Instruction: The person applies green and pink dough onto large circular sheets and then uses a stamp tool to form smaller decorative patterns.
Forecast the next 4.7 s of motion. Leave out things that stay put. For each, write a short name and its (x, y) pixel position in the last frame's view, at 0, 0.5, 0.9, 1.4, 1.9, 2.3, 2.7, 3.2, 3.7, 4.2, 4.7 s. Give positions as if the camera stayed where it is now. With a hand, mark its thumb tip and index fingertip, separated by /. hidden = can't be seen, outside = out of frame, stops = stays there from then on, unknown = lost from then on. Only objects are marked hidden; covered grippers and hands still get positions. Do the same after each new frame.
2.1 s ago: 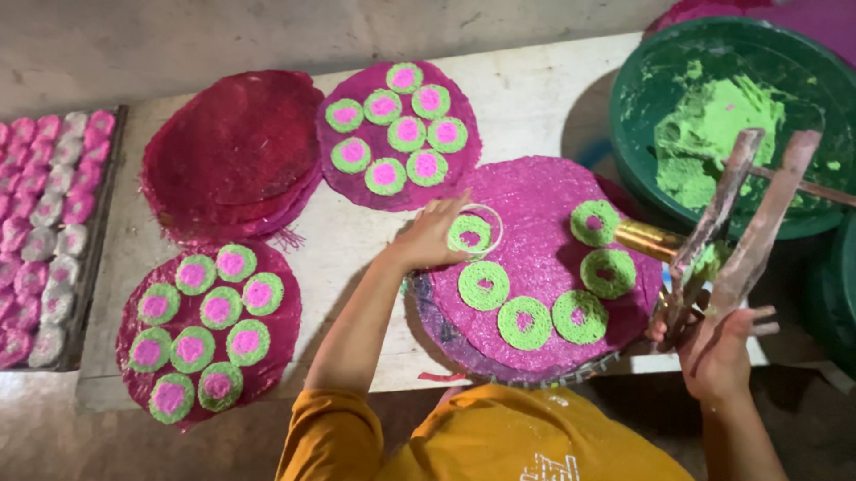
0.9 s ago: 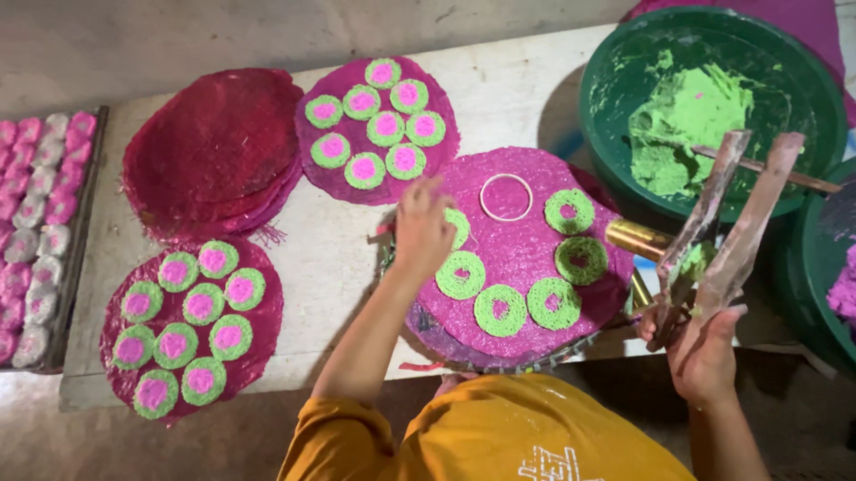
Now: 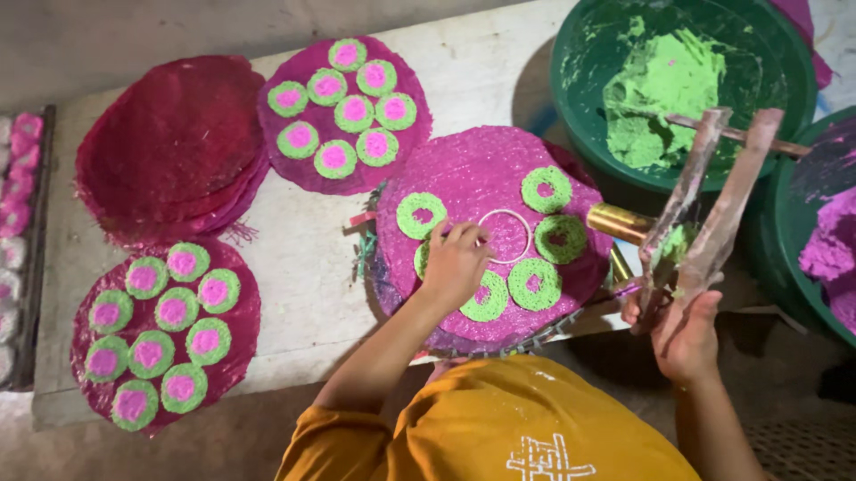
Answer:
white plastic ring mold: (503, 237) (498, 253) (498, 253) (498, 253) (498, 253) (503, 246) (486, 198) (481, 186) stops
wooden press with green dough: (679, 240) (549, 255) (504, 223) (513, 213) (527, 227) (656, 212) (700, 241) (515, 364) (577, 338) (643, 311) (517, 195)
wooden spatula for green dough: (738, 135) (738, 135) (738, 135) (738, 135) (738, 135) (738, 135) (738, 135) (738, 135) (738, 135) (738, 135) (689, 107)
left hand: (487, 261)/(490, 261) (444, 174)/(489, 152) (377, 174)/(413, 191) (404, 166)/(432, 186) (419, 171)/(437, 187) (510, 278)/(490, 199) (496, 233)/(469, 151) (525, 372)/(548, 331) (504, 357)/(508, 332) (591, 354)/(617, 304) (555, 207)/(550, 201)
right hand: (724, 298)/(646, 260) (604, 259)/(600, 306) (541, 225)/(561, 248) (554, 218)/(574, 225) (574, 226)/(590, 248) (711, 247)/(650, 263) (741, 292)/(667, 285) (591, 426)/(618, 349) (611, 396)/(618, 381) (842, 225)/outside (692, 112)/(688, 107)

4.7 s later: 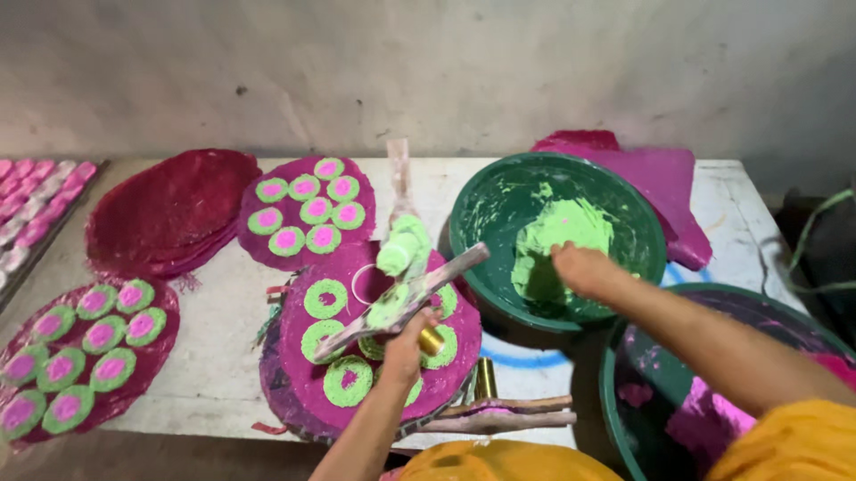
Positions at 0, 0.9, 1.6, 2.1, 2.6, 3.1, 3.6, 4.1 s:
wooden press with green dough: (399, 294) (471, 255) (366, 297) (284, 320) (287, 324) (239, 291) (270, 272) (292, 289)
wooden spatula for green dough: (556, 251) (546, 272) (458, 274) (382, 286) (386, 298) (372, 281) (355, 285) (366, 285)
left hand: (427, 311)/(430, 306) (491, 272)/(493, 272) (379, 317)/(371, 277) (302, 320)/(284, 278) (299, 321)/(286, 278) (267, 289)/(249, 267) (281, 286)/(267, 257) (290, 282)/(261, 246)
right hand: (561, 256)/(562, 252) (555, 277)/(557, 278) (459, 274)/(447, 265) (374, 315)/(346, 299) (377, 313)/(357, 295) (382, 297)/(369, 272) (363, 309)/(358, 296) (357, 290)/(363, 287)

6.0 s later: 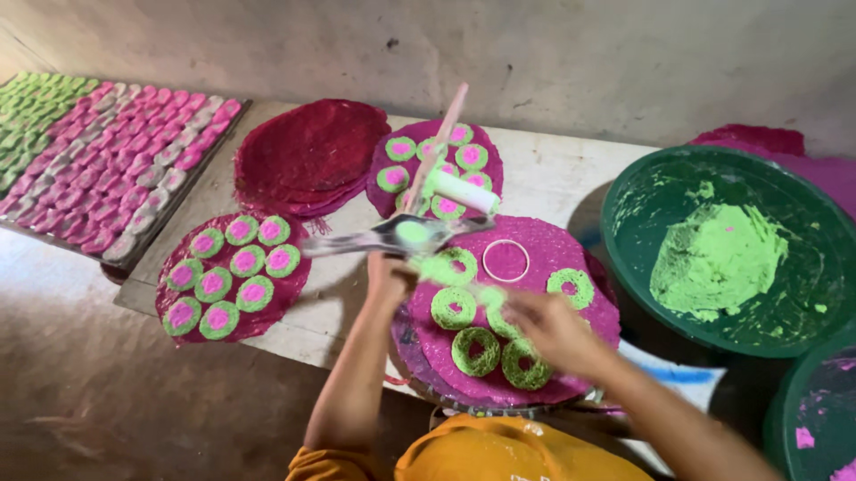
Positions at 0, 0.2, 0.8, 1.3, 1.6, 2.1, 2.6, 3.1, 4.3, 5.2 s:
wooden press with green dough: (416, 227) (410, 257) (432, 238) (470, 216) (471, 219) (539, 293) (527, 341) (562, 299) (571, 290) (536, 307)
wooden spatula for green dough: (492, 297) (569, 202) (538, 216) (510, 233) (527, 227) (740, 309) stops
left hand: (403, 237)/(403, 233) (409, 294)/(408, 271) (450, 275)/(446, 250) (492, 247)/(493, 242) (492, 251)/(491, 252) (524, 339)/(546, 323) (545, 381)/(557, 341) (528, 325)/(545, 288) (432, 368)/(401, 343) (427, 258)/(425, 245)
right hand: (508, 311)/(497, 290) (579, 220)/(560, 193) (550, 235)/(535, 216) (521, 259)/(516, 245) (546, 254)/(536, 243) (684, 267)/(725, 186) (606, 385)/(620, 364) (627, 379)/(581, 300) (568, 366)/(547, 314) (576, 360)/(539, 355)

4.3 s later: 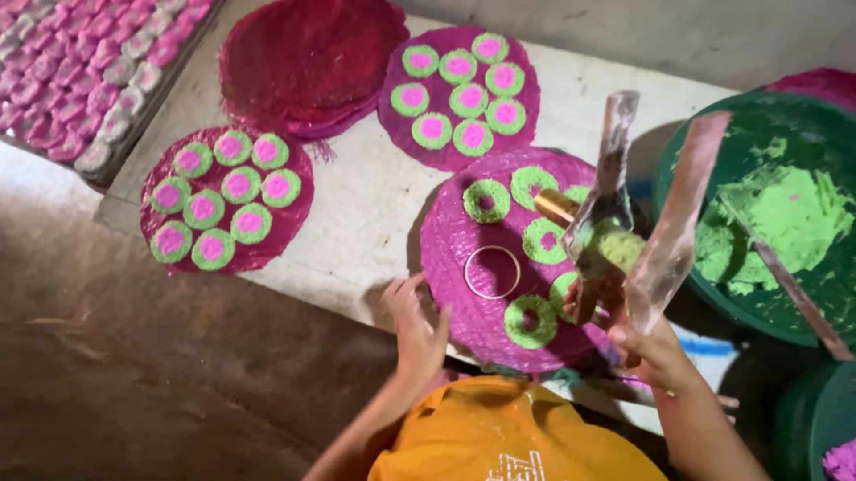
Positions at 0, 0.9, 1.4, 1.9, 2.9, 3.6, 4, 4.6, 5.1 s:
white plastic ring mold: (492, 271) (492, 271) (492, 271) (492, 271) (491, 248) (488, 293) (479, 306) stops
wooden press with green dough: (626, 247) (571, 255) (522, 224) (497, 219) (608, 239) (683, 261) (590, 286) (477, 284) (478, 272)
left hand: (450, 309)/(419, 282) (455, 191)/(452, 174) (420, 156)/(434, 144) (393, 157)/(413, 155) (485, 217)/(470, 190) (496, 327)/(459, 268) (458, 294)/(449, 236) (348, 243)/(380, 250) (362, 227)/(387, 240)
right hand: (613, 334)/(588, 268) (613, 320)/(565, 304) (596, 229)/(578, 277) (538, 226)/(559, 282) (667, 261)/(638, 292) (759, 314)/(662, 313) (660, 310)/(608, 338) (520, 284)/(556, 316) (512, 278)/(532, 291)

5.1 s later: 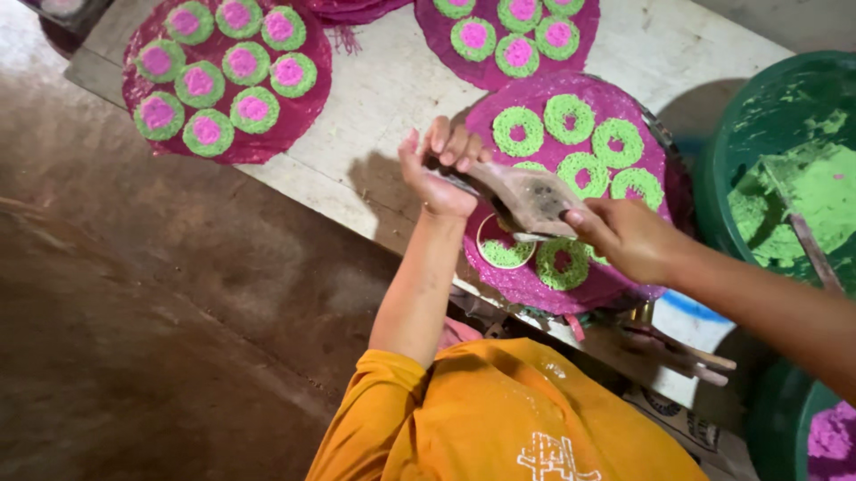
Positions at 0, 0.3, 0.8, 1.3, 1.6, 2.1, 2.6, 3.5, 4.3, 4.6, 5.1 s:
white plastic ring mold: (506, 240) (506, 240) (508, 239) (473, 175) (474, 168) (474, 168) (474, 168) (478, 172) (389, 182) (395, 185) (396, 185)
wooden press with green dough: (532, 203) (526, 222) (683, 218) (703, 211) (616, 190) (486, 135) (501, 127) (653, 142) (564, 129) (401, 91) (406, 102)
left hand: (409, 132)/(435, 152) (420, 144)/(440, 164) (513, 276)/(491, 194) (481, 209)/(453, 125) (506, 150)/(478, 88) (349, 59)/(390, 83) (372, 55)/(409, 78) (485, 208)/(466, 121) (407, 205)/(355, 141) (398, 211)/(348, 161) (423, 188)/(407, 145)
right hand: (570, 214)/(580, 233) (574, 228)/(595, 263) (749, 266)/(669, 267) (762, 266)/(665, 273) (684, 220)/(624, 265) (532, 133)/(558, 186) (541, 129)/(551, 160) (708, 185)/(641, 215) (585, 192)/(567, 199) (415, 150)/(441, 135) (480, 157)/(528, 90)

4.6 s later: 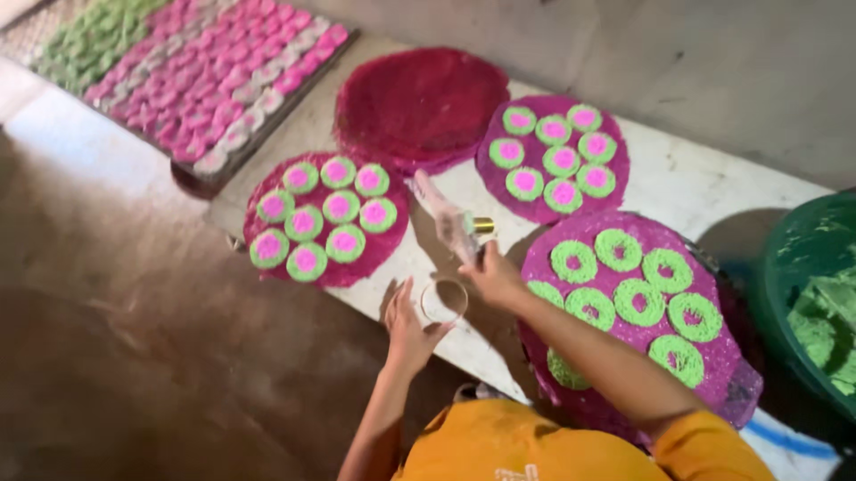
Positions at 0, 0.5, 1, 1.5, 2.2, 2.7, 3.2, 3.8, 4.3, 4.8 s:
wooden press with pink dough: (709, 458) (709, 458) outside outside (570, 267) (579, 263) (630, 258) (680, 454) (756, 443) outside
left hand: (449, 325)/(409, 281) (476, 305)/(463, 269) (681, 382)/(700, 352) (671, 329)/(670, 287) (523, 208)/(523, 228) (528, 202)/(534, 217) (552, 295)/(556, 261) (683, 458)/(708, 444) (734, 401)/(765, 382) (823, 463)/(828, 467)
right hand: (465, 272)/(486, 259) (527, 280)/(564, 229) outside outside (607, 287)/(609, 288) (615, 285)/(616, 306) (665, 287)/(651, 316) outside/(803, 456) outside outside

